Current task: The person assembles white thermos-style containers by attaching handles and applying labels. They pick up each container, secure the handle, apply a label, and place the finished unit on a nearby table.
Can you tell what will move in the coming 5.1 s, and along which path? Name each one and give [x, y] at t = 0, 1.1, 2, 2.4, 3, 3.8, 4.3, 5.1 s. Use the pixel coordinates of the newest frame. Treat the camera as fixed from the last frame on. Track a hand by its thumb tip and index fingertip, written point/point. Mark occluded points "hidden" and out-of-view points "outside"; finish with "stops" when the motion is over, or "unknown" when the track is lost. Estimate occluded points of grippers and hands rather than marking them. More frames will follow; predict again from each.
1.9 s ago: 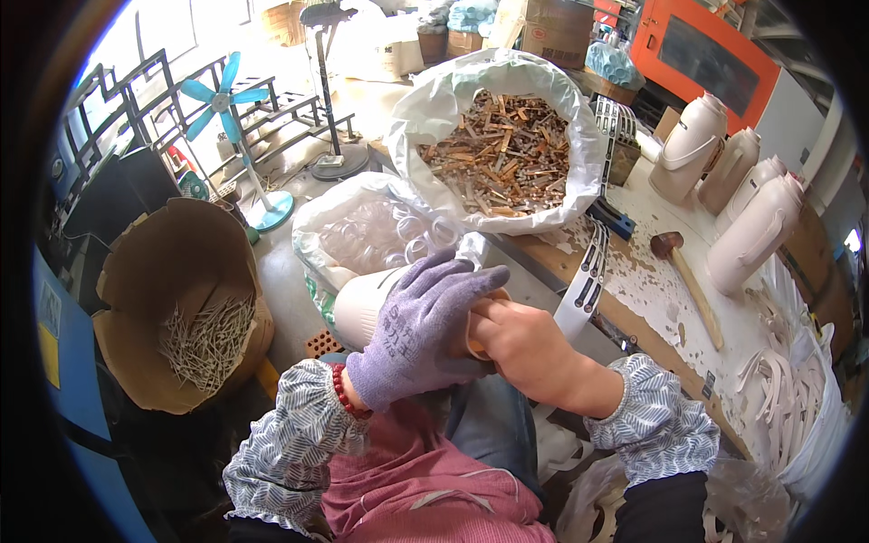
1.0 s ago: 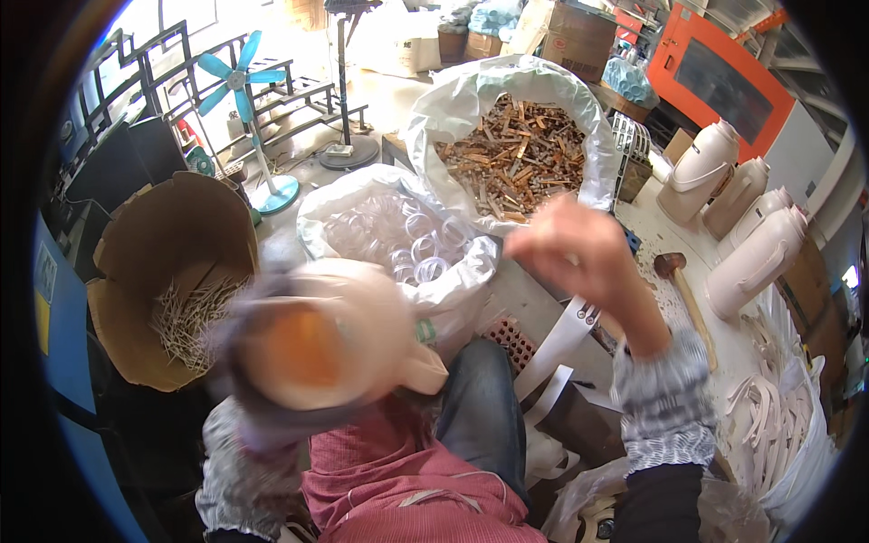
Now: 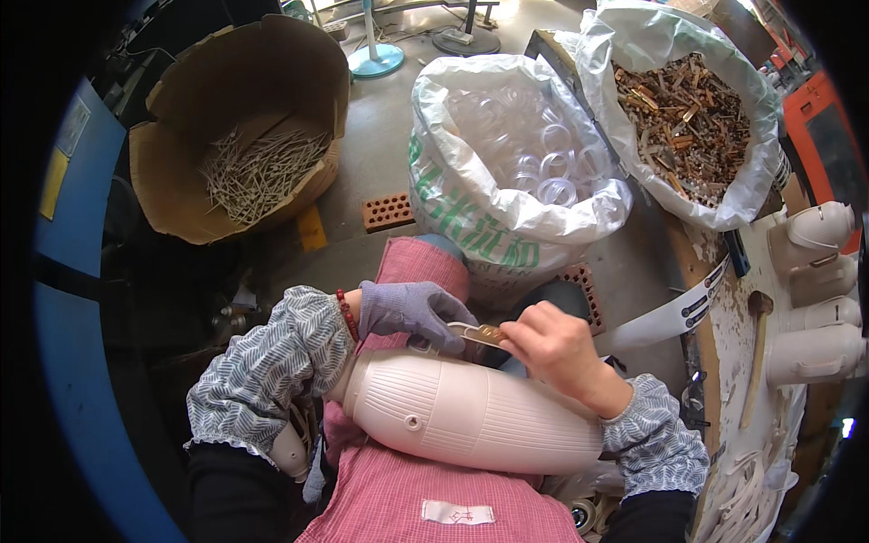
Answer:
pale pink thermos shell: [468, 414] [502, 401] [442, 371] [449, 382] [467, 386] [650, 344] [633, 333] [559, 327]
wooden-handled mallet: [758, 342] [758, 342] [758, 342] [758, 342] [758, 342] [742, 315] [740, 349] [740, 349]
copper trim strip: [486, 334] hidden hidden hidden hidden [692, 292] [682, 274] [583, 232]
copper trim strip: hidden [679, 172] [444, 403] [439, 441] hidden hidden hidden hidden
left hand: [460, 350]/[474, 336] [467, 387]/[478, 352] [425, 428]/[438, 409] [412, 454]/[429, 421] [424, 448]/[438, 416] [628, 215]/[627, 217] [598, 225]/[622, 192] [466, 221]/[481, 221]
right hand: [508, 343]/[509, 330] [670, 181]/[675, 166] [456, 409]/[447, 394] [459, 452]/[450, 436] [459, 452]/[456, 425] [740, 310]/[751, 311] [758, 372]/[762, 371] [684, 459]/[700, 440]

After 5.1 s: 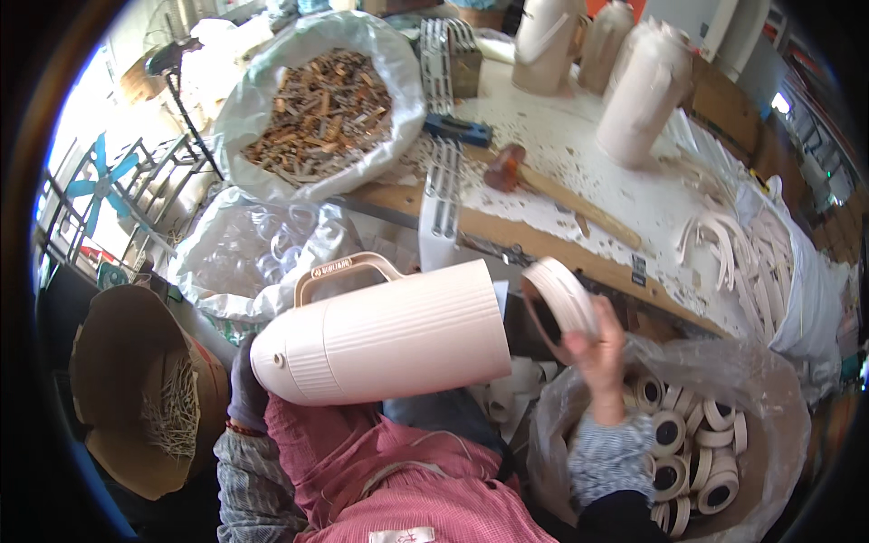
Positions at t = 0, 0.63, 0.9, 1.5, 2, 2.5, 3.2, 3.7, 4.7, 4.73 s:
pale pink thermos shell: [387, 339] [295, 342] [310, 448] [314, 370] [320, 413] [316, 451] [344, 433] [289, 311] [629, 131] [629, 131]
curved pink carrying handle: hidden hidden hidden [717, 230] [326, 218] [269, 293] [268, 299] [270, 453] hidden hidden
round pink base cap: [559, 307] [406, 277] hidden hidden hidden hidden hidden hidden hidden hidden
copper trim strip: [333, 267] [240, 287] [260, 288] [332, 294] hidden hidden hidden hidden hidden hidden
left hand: [253, 341]/[267, 330] [207, 395]/[210, 377] [235, 526]/[246, 519] [249, 372]/[223, 355] [352, 484]/[320, 478] [262, 380]/[272, 364] [274, 394]/[285, 383] [204, 380]/[209, 365] [255, 488]/[242, 478] [264, 505]/[253, 497]
right hand: [564, 334]/[573, 299] [390, 309]/[388, 292] [343, 383]/[346, 386] [739, 255]/[746, 256] [372, 309]/[359, 306] [339, 372]/[328, 359] [351, 356]/[341, 358] [383, 191]/[364, 156] [469, 196]/[464, 186] [481, 194]/[476, 185]

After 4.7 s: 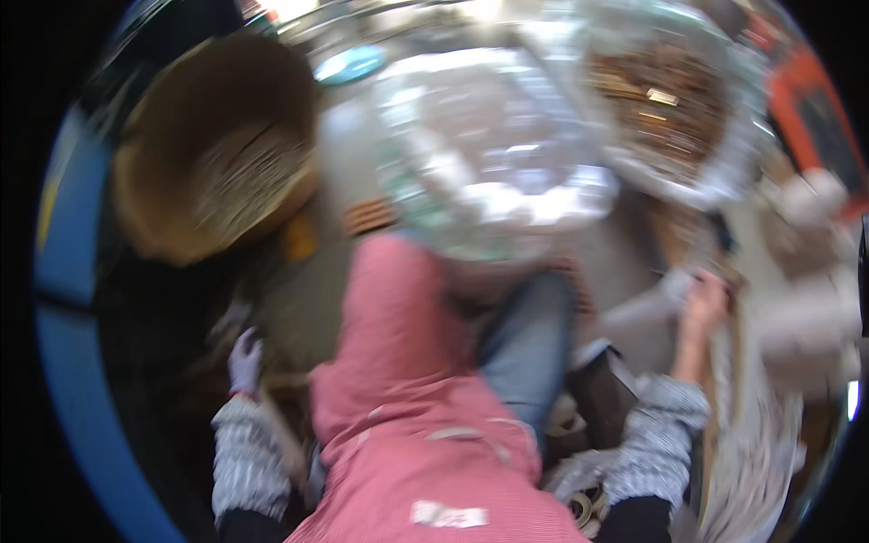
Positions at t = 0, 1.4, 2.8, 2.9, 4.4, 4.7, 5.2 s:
pale pink thermos shell: hidden [462, 356] [478, 306] [478, 316] [281, 253] [168, 160] hidden
clear plastic ring: hidden hidden hidden hidden [549, 156] [589, 187] [704, 302]
left hand: [263, 338]/[258, 322] [441, 445]/[464, 441] [461, 175]/[456, 165] [478, 181]/[466, 181] [183, 198]/[175, 229] [139, 107]/[104, 83] [632, 348]/[702, 237]
right hand: [697, 283]/[700, 273] [489, 331]/[546, 263] [476, 276]/[499, 276] [469, 279]/[501, 269] [553, 159]/[552, 152] [589, 189]/[587, 198] [694, 323]/[702, 279]

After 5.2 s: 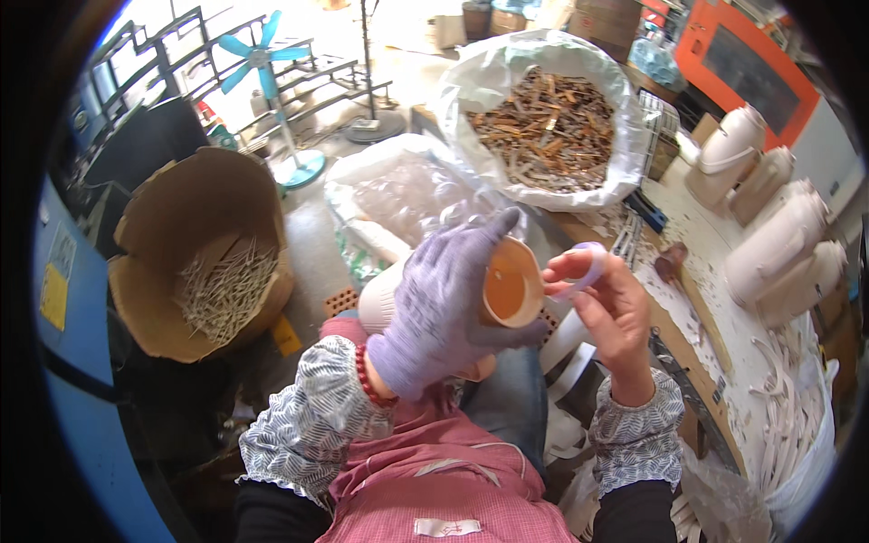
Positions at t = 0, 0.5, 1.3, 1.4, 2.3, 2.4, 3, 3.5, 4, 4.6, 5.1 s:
pale pink thermos shell: [407, 296] [405, 287] [420, 311] [456, 323] [447, 425] [446, 426] [448, 433] [447, 433] [459, 412] [414, 403] [396, 396]
copper trim strip: hidden hidden hidden hidden [594, 175] [533, 213] [429, 362] [427, 367] hidden hidden hidden
copper trim strip: hidden hidden hidden hidden hidden hidden hidden hidden [572, 173] [439, 390] [409, 436]
clear plastic ring: [580, 269] [518, 279] hidden hidden hidden hidden hidden hidden hidden hidden hidden
left hand: [530, 326]/[524, 222] [523, 331]/[536, 230] [490, 380]/[519, 326] [466, 376]/[472, 318] [420, 377]/[425, 355] [430, 374]/[431, 349] [422, 378]/[424, 345] [422, 381]/[424, 377] [439, 394]/[434, 375] [399, 467]/[397, 420] [396, 453]/[392, 434]
right hand: [578, 288]/[570, 253] [526, 303]/[521, 290] [518, 375]/[515, 369] [534, 335]/[523, 327] [588, 185]/[593, 181] [544, 214]/[548, 210] [445, 365]/[439, 352] [443, 375]/[435, 361] [572, 173]/[572, 167] [443, 398]/[424, 390] [416, 440]/[414, 431]

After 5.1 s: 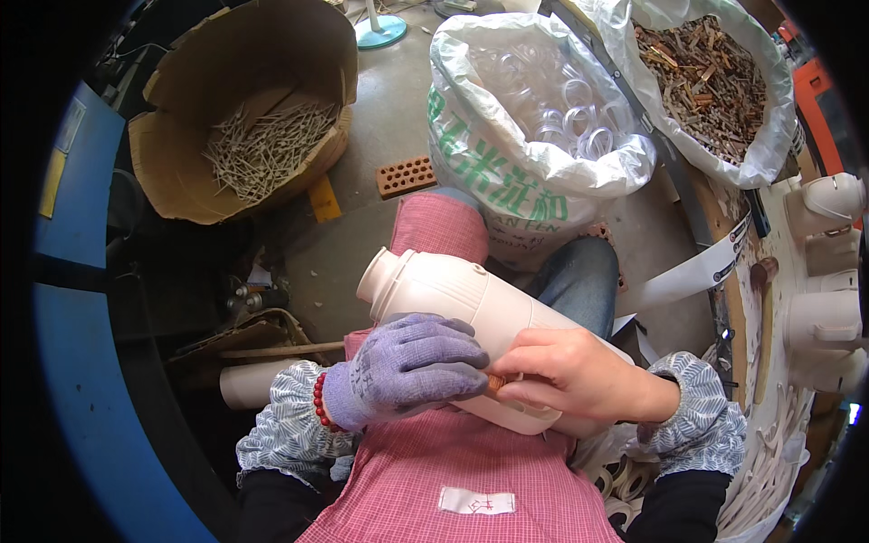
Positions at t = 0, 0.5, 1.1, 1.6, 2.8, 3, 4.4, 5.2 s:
pale pink thermos shell: [492, 326] [488, 316] [497, 332] [575, 340] [676, 325] [661, 306] [546, 275] [631, 365]
wooden-handled mallet: [762, 310] [762, 310] [762, 310] [762, 310] [756, 289] [768, 295] stops
copper trim strip: hidden hidden hidden hidden hidden [707, 245] [543, 198] [684, 327]
copper trim strip: [494, 381] [500, 362] [477, 393] hidden hidden hidden hidden hidden
small black label sticker: hidden hidden hidden hidden hidden [600, 274] [436, 301] hidden
left hand: [470, 398]/[479, 379] [480, 386]/[494, 357] [448, 417]/[471, 375] [505, 362]/[537, 310] [647, 194]/[663, 187] [622, 164]/[632, 152] [428, 215]/[440, 205] [581, 339]/[624, 250]
right hand: [503, 389]/[502, 376] [504, 375]/[491, 357] [497, 404]/[494, 393] [572, 382]/[589, 339] [741, 279]/[748, 269] [757, 363]/[752, 366] [680, 400]/[715, 379] [780, 362]/[784, 365]

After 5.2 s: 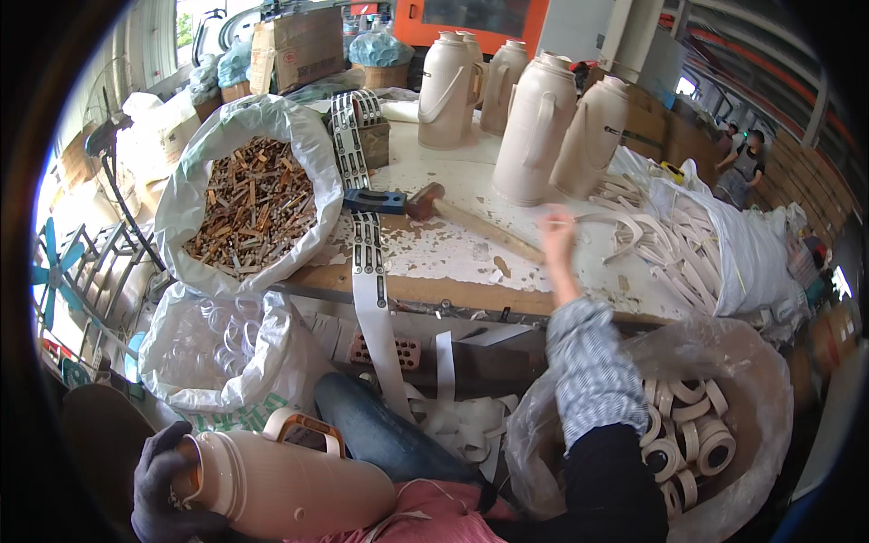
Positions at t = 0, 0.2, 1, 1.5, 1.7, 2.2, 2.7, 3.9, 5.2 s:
pale pink thermos shell: [292, 486] [280, 467] [307, 509] [320, 516] [333, 509] [284, 511] [474, 181] hidden hidden
curved pink carrying handle: hidden [604, 224] [221, 349] [202, 410] [217, 411] [212, 434] [419, 335] hidden hidden
copper trim strip: [310, 422] [302, 402] hidden hidden hidden hidden hidden hidden hidden
left hand: [220, 515]/[191, 474] [216, 488]/[184, 467] outside/[253, 527] [264, 508]/[256, 486] [271, 500]/[266, 482] [249, 512]/[239, 492] [261, 508]/[264, 492] outside outside
right hand: [537, 220]/[545, 213] [607, 243]/[624, 248] [306, 435]/[289, 430] [295, 453]/[274, 429] [303, 441]/[287, 434] [281, 449]/[253, 427] [552, 171]/[550, 144] [429, 233]/[425, 223] [390, 274]/[388, 268]

